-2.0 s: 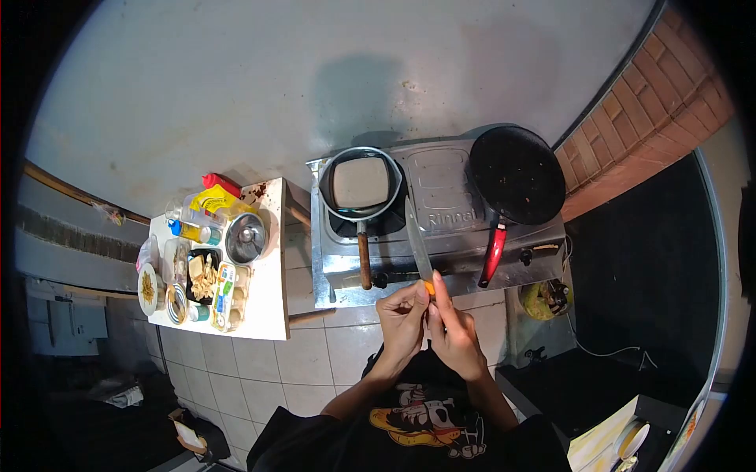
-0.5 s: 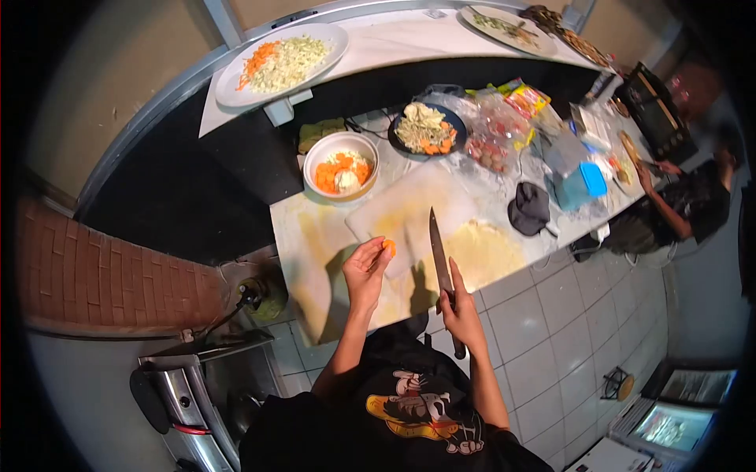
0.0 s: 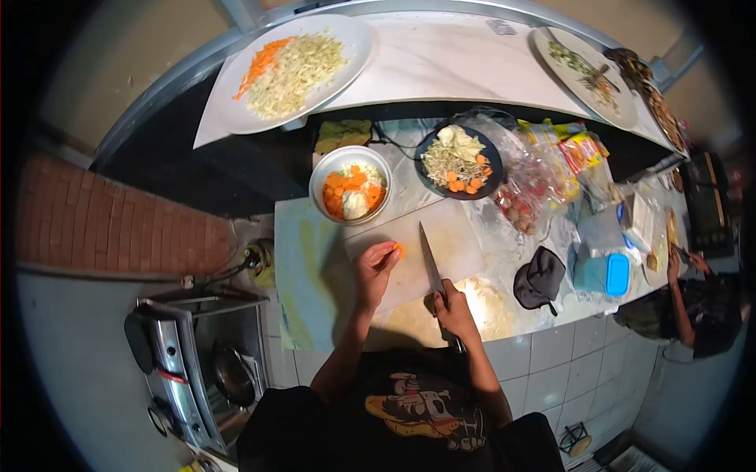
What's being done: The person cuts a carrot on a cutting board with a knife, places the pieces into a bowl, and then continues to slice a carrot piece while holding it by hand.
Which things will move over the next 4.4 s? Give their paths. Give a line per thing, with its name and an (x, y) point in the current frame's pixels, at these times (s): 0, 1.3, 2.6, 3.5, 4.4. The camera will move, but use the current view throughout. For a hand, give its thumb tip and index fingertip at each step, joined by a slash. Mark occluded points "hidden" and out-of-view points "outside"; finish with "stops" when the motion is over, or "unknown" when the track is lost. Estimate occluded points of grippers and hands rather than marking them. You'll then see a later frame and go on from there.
kitchen knife: (433, 271) (415, 271) (422, 267) stops
left hand: (397, 249)/(393, 240) (381, 248)/(381, 245) (407, 255)/(409, 246) (413, 271)/(410, 250) (406, 274)/(411, 250)
right hand: (437, 291)/(439, 285) (424, 297)/(426, 290) (427, 299)/(432, 281) (422, 291)/(428, 281) (422, 296)/(430, 286)

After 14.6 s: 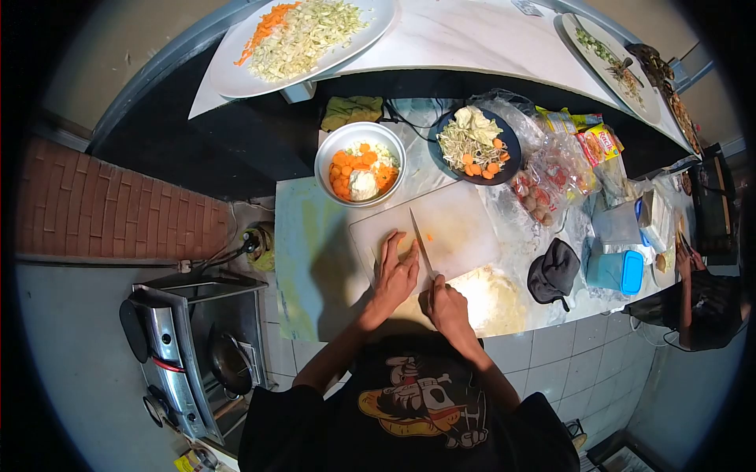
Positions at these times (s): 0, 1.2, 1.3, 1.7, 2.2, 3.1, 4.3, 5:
kitchen knife: (426, 257) (431, 257) (433, 255) (449, 252) (428, 262) (428, 265) (424, 260) (423, 260)
left hand: (415, 257)/(416, 240) (414, 255)/(415, 241) (413, 254)/(415, 240) (417, 248)/(419, 239) (394, 239)/(392, 226) (405, 242)/(406, 233) (408, 244)/(409, 238) (408, 245)/(411, 238)
right hand: (431, 295)/(438, 280) (436, 288)/(444, 281) (438, 284)/(445, 280) (452, 276)/(457, 278) (438, 290)/(443, 283) stops

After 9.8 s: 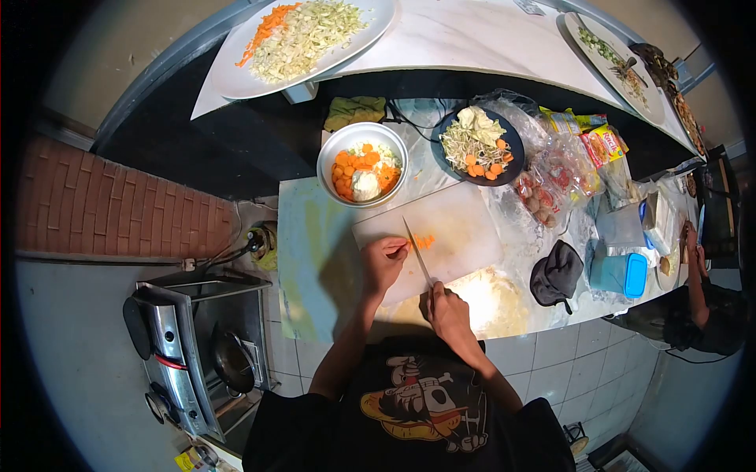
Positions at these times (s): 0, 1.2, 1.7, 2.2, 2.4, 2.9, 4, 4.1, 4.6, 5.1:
kitchen knife: (423, 264) (424, 263) (421, 265) (419, 262) (426, 265) (419, 263) (432, 260) (434, 260) (451, 258) (445, 261)
right hand: (428, 294)/(437, 289) (432, 297)/(438, 288) (429, 296)/(435, 289) (429, 291)/(436, 287) (430, 299)/(439, 288) (427, 290)/(434, 286) (441, 286)/(448, 288) (444, 284)/(450, 287) (458, 284)/(462, 288) (453, 284)/(457, 286)

